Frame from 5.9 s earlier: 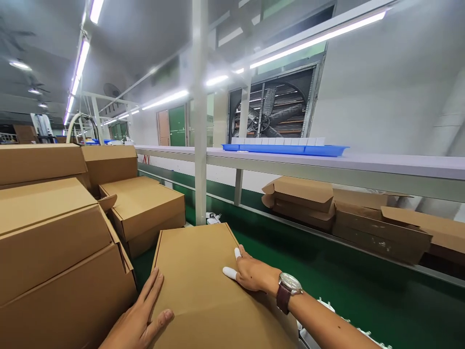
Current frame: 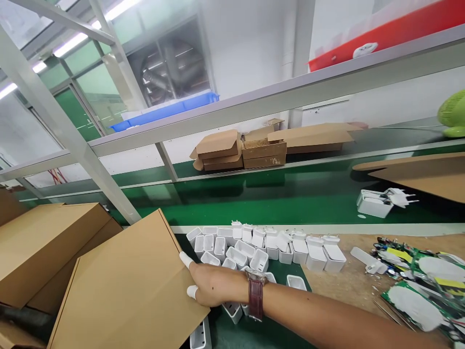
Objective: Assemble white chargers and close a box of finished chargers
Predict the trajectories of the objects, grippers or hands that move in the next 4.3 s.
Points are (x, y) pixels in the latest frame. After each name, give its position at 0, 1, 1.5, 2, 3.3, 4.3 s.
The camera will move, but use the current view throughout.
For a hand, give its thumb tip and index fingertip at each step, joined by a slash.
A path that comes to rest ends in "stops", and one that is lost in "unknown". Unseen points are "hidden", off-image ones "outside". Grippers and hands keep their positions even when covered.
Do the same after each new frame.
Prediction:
cardboard box of white chargers: (127, 291) hidden hidden (128, 290) (148, 297) (138, 305)
right hand: (191, 299)/(182, 258) outside outside (198, 270)/(167, 248) (150, 238)/(156, 227) (148, 232)/(163, 230)

